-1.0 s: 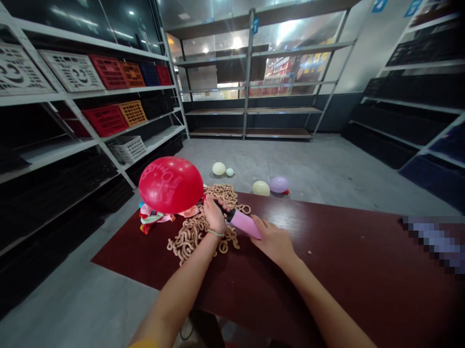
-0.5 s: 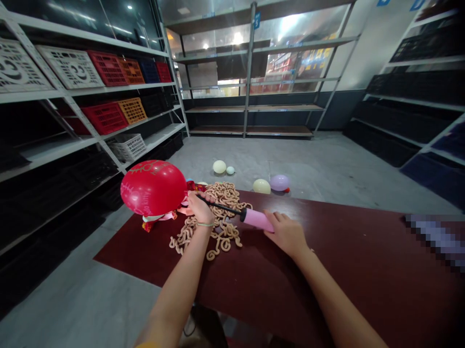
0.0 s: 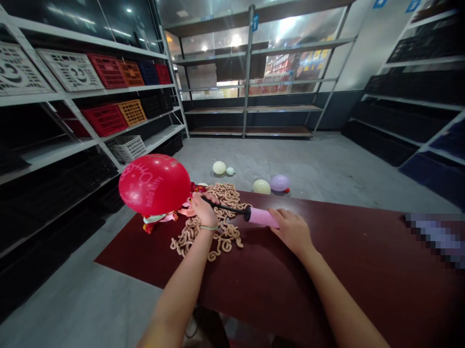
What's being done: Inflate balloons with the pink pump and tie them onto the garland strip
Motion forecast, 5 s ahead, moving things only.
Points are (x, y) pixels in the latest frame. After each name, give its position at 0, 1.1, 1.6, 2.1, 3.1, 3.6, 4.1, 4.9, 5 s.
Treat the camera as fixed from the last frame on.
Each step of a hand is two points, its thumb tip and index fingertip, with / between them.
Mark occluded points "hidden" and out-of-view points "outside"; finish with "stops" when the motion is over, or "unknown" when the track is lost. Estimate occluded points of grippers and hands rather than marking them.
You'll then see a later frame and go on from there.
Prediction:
red Hello Kitty balloon: (155, 185) (157, 191) (156, 182) (152, 184) (144, 188) (147, 183) (160, 186) (145, 191) (142, 190)
pink hand pump: (259, 217) (243, 220) (257, 218) (249, 220) (252, 219) (253, 219) (246, 220) (251, 219) (256, 218)
left hand: (198, 190)/(201, 195) (208, 191)/(208, 196) (194, 190)/(192, 196) unknown
right hand: (275, 223)/(270, 210) (255, 232)/(254, 218) (271, 227)/(267, 214) (264, 231)/(261, 217) (266, 228)/(264, 215) (268, 228)/(264, 214) (259, 231)/(257, 216) (266, 229)/(263, 214) (270, 227)/(267, 214)

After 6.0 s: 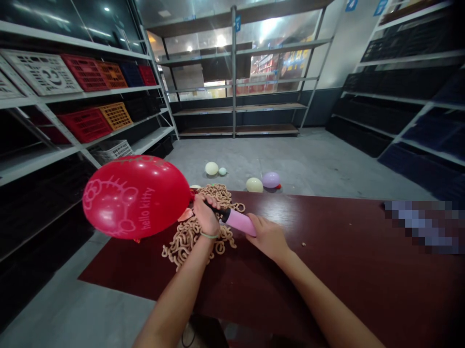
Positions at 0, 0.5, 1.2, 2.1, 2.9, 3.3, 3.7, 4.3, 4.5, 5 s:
red Hello Kitty balloon: (136, 196) (116, 203) (113, 204) (111, 214) (204, 163) (253, 168) (257, 177) (264, 178) (269, 169) (259, 155)
left hand: (200, 193)/(204, 199) (184, 194)/(188, 200) (183, 196)/(186, 201) (178, 191)/(183, 197) (220, 201)/(221, 208) (227, 205)/(228, 207) (231, 206)/(231, 209) (233, 204)/(232, 212) (230, 198)/(231, 210) (231, 201)/(232, 205)
right hand: (252, 232)/(249, 216) (257, 229)/(253, 215) (259, 227)/(253, 213) (255, 228)/(254, 211) (283, 205)/(274, 191) (230, 202)/(209, 195) (234, 203)/(225, 194) (236, 198)/(235, 198) (242, 196)/(236, 197) (241, 194)/(231, 193)

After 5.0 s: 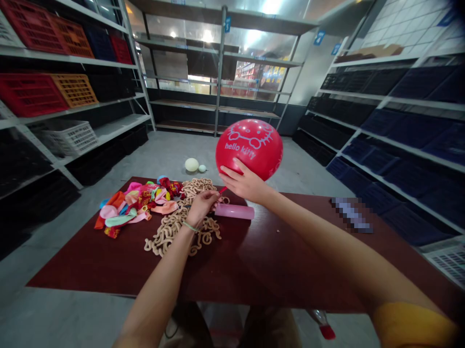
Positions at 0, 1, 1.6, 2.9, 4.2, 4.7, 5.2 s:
red Hello Kitty balloon: (249, 152) (222, 162) (227, 168) (236, 171) (222, 167) (231, 168) (238, 175)
curly beige tie: (225, 200) (221, 199) (236, 195) (212, 182) (223, 189) (215, 190) (222, 186)
left hand: (221, 193)/(220, 197) (208, 191)/(209, 194) (211, 191)/(211, 194) (210, 189)/(211, 193) (210, 188)/(211, 192) (209, 193)/(208, 190) (217, 196)/(223, 190)
right hand: (231, 186)/(221, 185) (229, 198)/(228, 198) (248, 182)/(248, 181) (219, 174)/(217, 176) unknown

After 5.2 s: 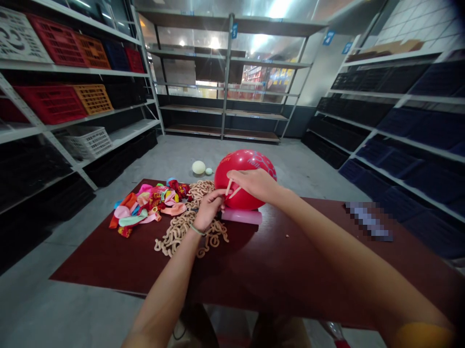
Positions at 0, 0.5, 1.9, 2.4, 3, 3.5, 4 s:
red Hello Kitty balloon: (246, 178) (245, 179) (266, 190) (263, 190) (259, 188) (254, 187) (255, 187)
curly beige tie: (230, 189) (233, 191) (233, 190) (233, 197) (230, 199) (217, 197) (220, 202)
left hand: (225, 198)/(230, 193) (233, 198)/(233, 203) (228, 193)/(233, 203) (231, 196)/(230, 196) (233, 198)/(230, 198) (224, 196)/(224, 198) (223, 200)/(221, 198)
right hand: (236, 182)/(232, 183) (235, 188)/(233, 183) (237, 183)/(236, 189) (244, 200)/(244, 204) (232, 192)/(233, 195) (228, 197)/(229, 197) (231, 197)/(230, 196)

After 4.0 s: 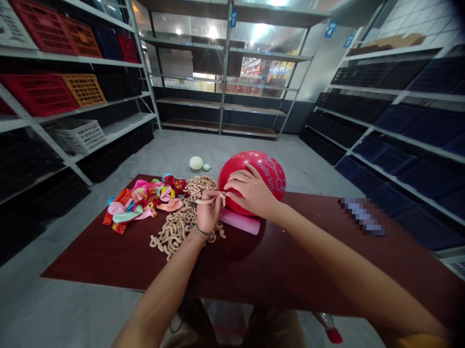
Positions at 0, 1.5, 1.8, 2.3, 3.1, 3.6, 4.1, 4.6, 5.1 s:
red Hello Kitty balloon: (252, 183) (230, 168) (235, 169) (234, 168) (253, 156) (218, 173) stops
peach balloon: (171, 205) (171, 205) (171, 205) (171, 205) (171, 205) (171, 205) (171, 205) (164, 208) (204, 206)
curly beige tie: (216, 198) (226, 195) (223, 197) (225, 197) (252, 167) hidden hidden hidden hidden
left hand: (219, 196)/(218, 194) (227, 196)/(228, 197) (226, 195)/(227, 196) (227, 196)/(227, 197) (233, 201)/(229, 181) (223, 193)/(224, 188) (173, 201)/(176, 197) (155, 217)/(160, 214) (176, 196)/(180, 191)
right hand: (227, 193)/(226, 192) (238, 195)/(239, 185) (238, 191)/(238, 191) (238, 192)/(240, 194) (255, 194)/(252, 183) (257, 200)/(251, 195) (208, 207)/(201, 204) (173, 204)/(168, 206) (200, 193)/(197, 195)

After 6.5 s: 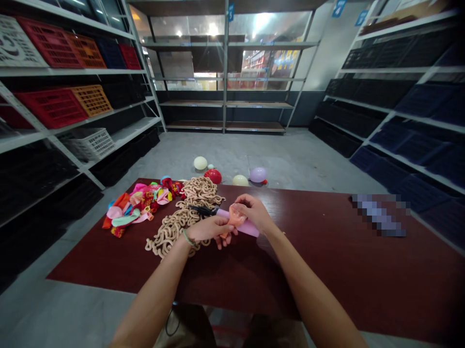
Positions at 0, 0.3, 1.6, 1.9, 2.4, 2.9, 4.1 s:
pink hand pump: (242, 225) (242, 225) (229, 214) (228, 214) (227, 211) (224, 213) (231, 212)
peach balloon: (235, 216) (228, 203) (180, 193) (182, 192) (184, 194) (184, 194) (149, 187)
left hand: (236, 228)/(236, 235) (217, 203)/(219, 210) (185, 188)/(189, 184) (188, 188)/(192, 185) (195, 189)/(198, 187) (189, 186)/(196, 191) (177, 186)/(176, 191)
right hand: (234, 205)/(236, 204) (240, 197)/(238, 196) (237, 222)/(232, 205) (237, 222)/(232, 205) (235, 221)/(231, 204) (232, 222)/(228, 204) (241, 221)/(239, 204)

